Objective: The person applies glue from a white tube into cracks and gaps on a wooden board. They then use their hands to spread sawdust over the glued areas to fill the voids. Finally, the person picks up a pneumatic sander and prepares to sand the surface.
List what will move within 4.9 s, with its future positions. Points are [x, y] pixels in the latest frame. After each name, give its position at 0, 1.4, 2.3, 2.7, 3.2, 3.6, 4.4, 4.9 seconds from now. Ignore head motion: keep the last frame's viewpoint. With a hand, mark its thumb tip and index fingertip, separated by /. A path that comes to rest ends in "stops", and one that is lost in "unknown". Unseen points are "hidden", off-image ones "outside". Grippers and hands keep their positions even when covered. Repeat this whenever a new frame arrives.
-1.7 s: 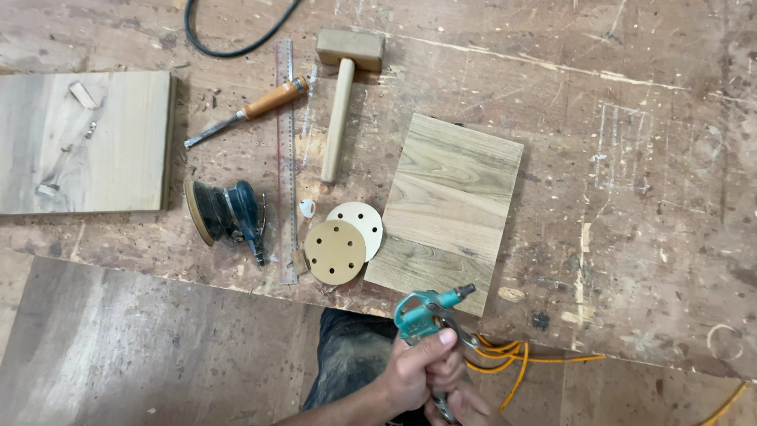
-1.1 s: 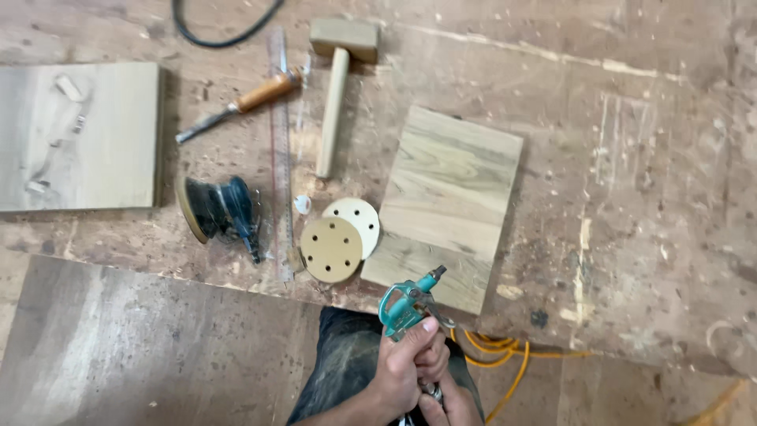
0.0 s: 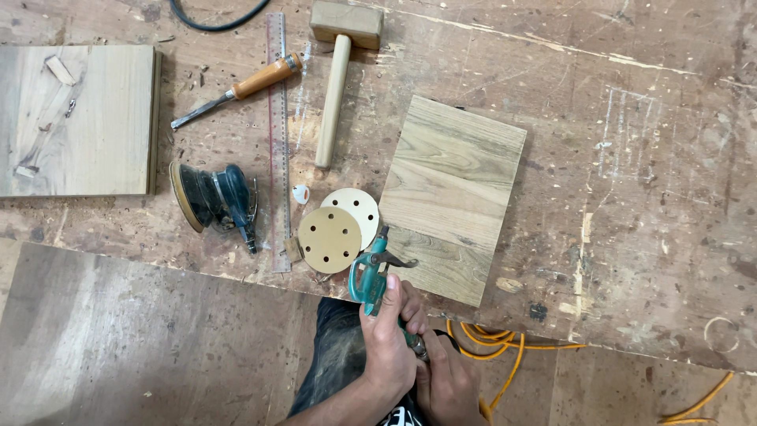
teal air blow gun: [375, 282] [208, 270] [229, 266] [208, 281] [190, 311] [201, 300] [176, 290] [188, 285]
orange air hose with metal coupler: [511, 376] [356, 399] [329, 412] [351, 418] [360, 417] [371, 415] [379, 395] [370, 419]
left hand: [393, 276]/[398, 310] [242, 272]/[231, 306] [256, 318]/[251, 312] [246, 341]/[239, 333] [232, 361]/[235, 354] [242, 357]/[241, 345] [238, 354]/[252, 339] [236, 363]/[238, 345]
right hand: [419, 362]/[425, 327] [271, 355]/[283, 336] [262, 349]/[276, 324] [271, 362]/[288, 340] [251, 379]/[267, 347] [263, 370]/[280, 357] [273, 365]/[293, 338] [272, 380]/[293, 361]

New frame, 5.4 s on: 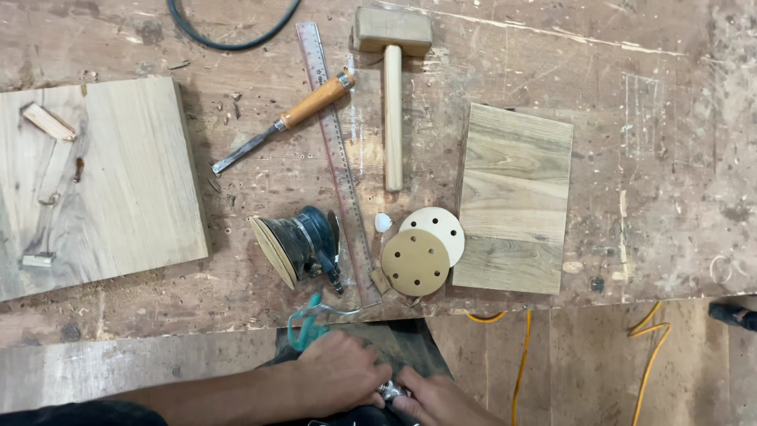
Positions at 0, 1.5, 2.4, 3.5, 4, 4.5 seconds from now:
teal air blow gun: [310, 329] [283, 334] [274, 348] [488, 249] [573, 235] [592, 236]
orange air hose with metal coupler: [520, 373] [491, 362] [492, 405] [515, 348] [528, 342] [539, 336]
left hand: [384, 407]/[368, 373] [378, 403]/[361, 385] [373, 416]/[361, 391] [544, 310]/[560, 308] [594, 299]/[598, 292] [488, 330]/[500, 316]
right hand: [395, 400]/[404, 389] [381, 408]/[387, 388] [378, 409]/[406, 405] [509, 383]/[511, 360] unknown

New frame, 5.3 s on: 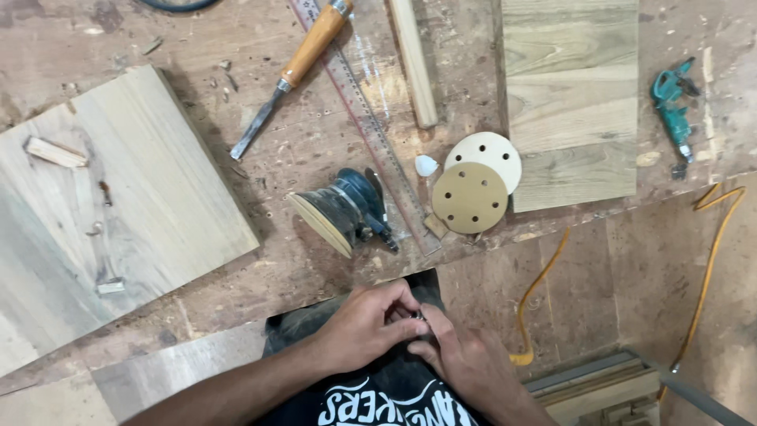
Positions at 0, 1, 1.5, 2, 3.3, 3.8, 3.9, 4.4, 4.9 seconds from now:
blue pneumatic orbital sander: [342, 212] [342, 212] [338, 200] [333, 188] [218, 288] [258, 294] [262, 276] [287, 332] [261, 319]
orange air hose with metal coupler: [523, 314] [542, 297] [600, 284] [603, 279] hidden hidden hidden outside [547, 402]
left hand: [426, 325]/[416, 317] [426, 277]/[413, 273] [367, 209]/[347, 226] [344, 189]/[377, 199] [309, 348]/[348, 267] [321, 383]/[349, 304] [301, 390]/[316, 330] [361, 409]/[402, 378] [350, 377]/[406, 331]
right hand: [413, 350]/[429, 306] [445, 302]/[446, 286] [406, 245]/[396, 221] [461, 264]/[444, 232] unknown

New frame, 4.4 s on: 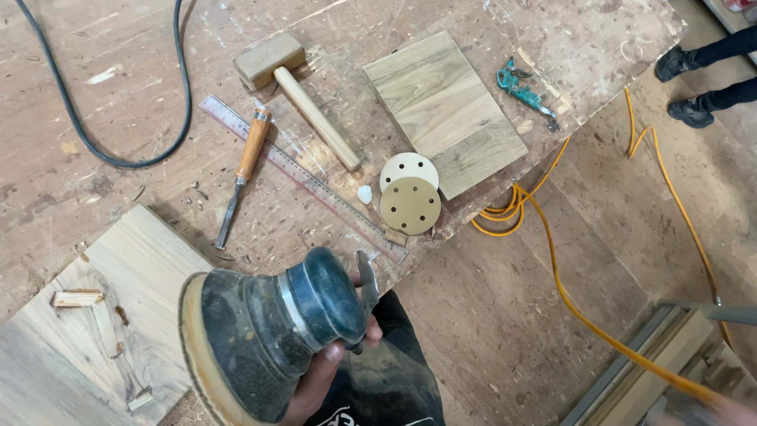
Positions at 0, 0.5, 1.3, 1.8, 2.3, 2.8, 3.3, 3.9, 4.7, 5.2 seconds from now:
blue pneumatic orbital sander: [278, 331] [252, 326] [281, 335] [230, 382] [269, 378] [330, 398] [424, 281] [376, 316] [379, 306] [403, 349]
orange air hose with metal coupler: [591, 325] [501, 310] [476, 310] [477, 294] [480, 293] [490, 256] [547, 263] [545, 240] [538, 259] [487, 255]
left hand: [339, 344]/[372, 325] [323, 324]/[362, 291] [344, 350]/[382, 341] outside [324, 333]/[376, 387] [433, 386]/[453, 369] [430, 335]/[422, 241] [381, 298]/[369, 294] [397, 314]/[379, 282] [419, 371]/[393, 304]
right hand: [602, 387]/[627, 373] [382, 362]/[384, 321] [377, 379]/[379, 373] [398, 388]/[399, 398] [417, 369]/[408, 383] [446, 361]/[418, 368] [457, 342]/[436, 336] [453, 321]/[447, 291] [449, 334]/[452, 333] [427, 364]/[403, 307]

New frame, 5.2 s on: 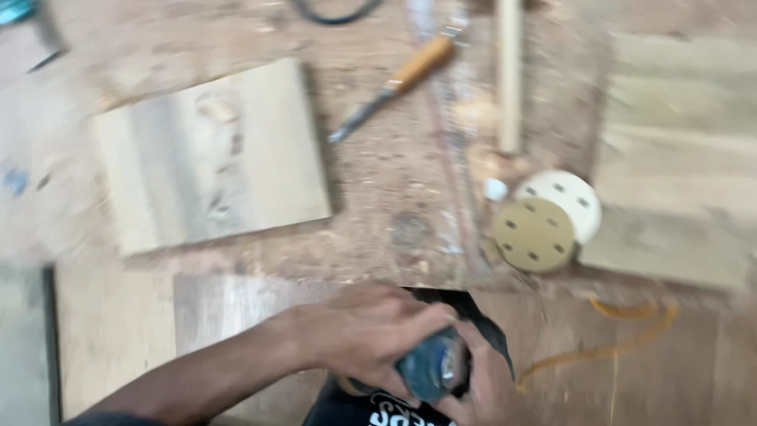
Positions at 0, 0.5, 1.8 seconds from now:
blue pneumatic orbital sander: [420, 364] [457, 288] [432, 205]
orange air hose with metal coupler: [580, 355] [538, 313] [365, 306]
left hand: [417, 406]/[442, 329] [299, 300]/[295, 256] [140, 199]/[134, 183]
right hand: [431, 386]/[451, 319] [455, 312]/[496, 267] [431, 210]/[463, 202]

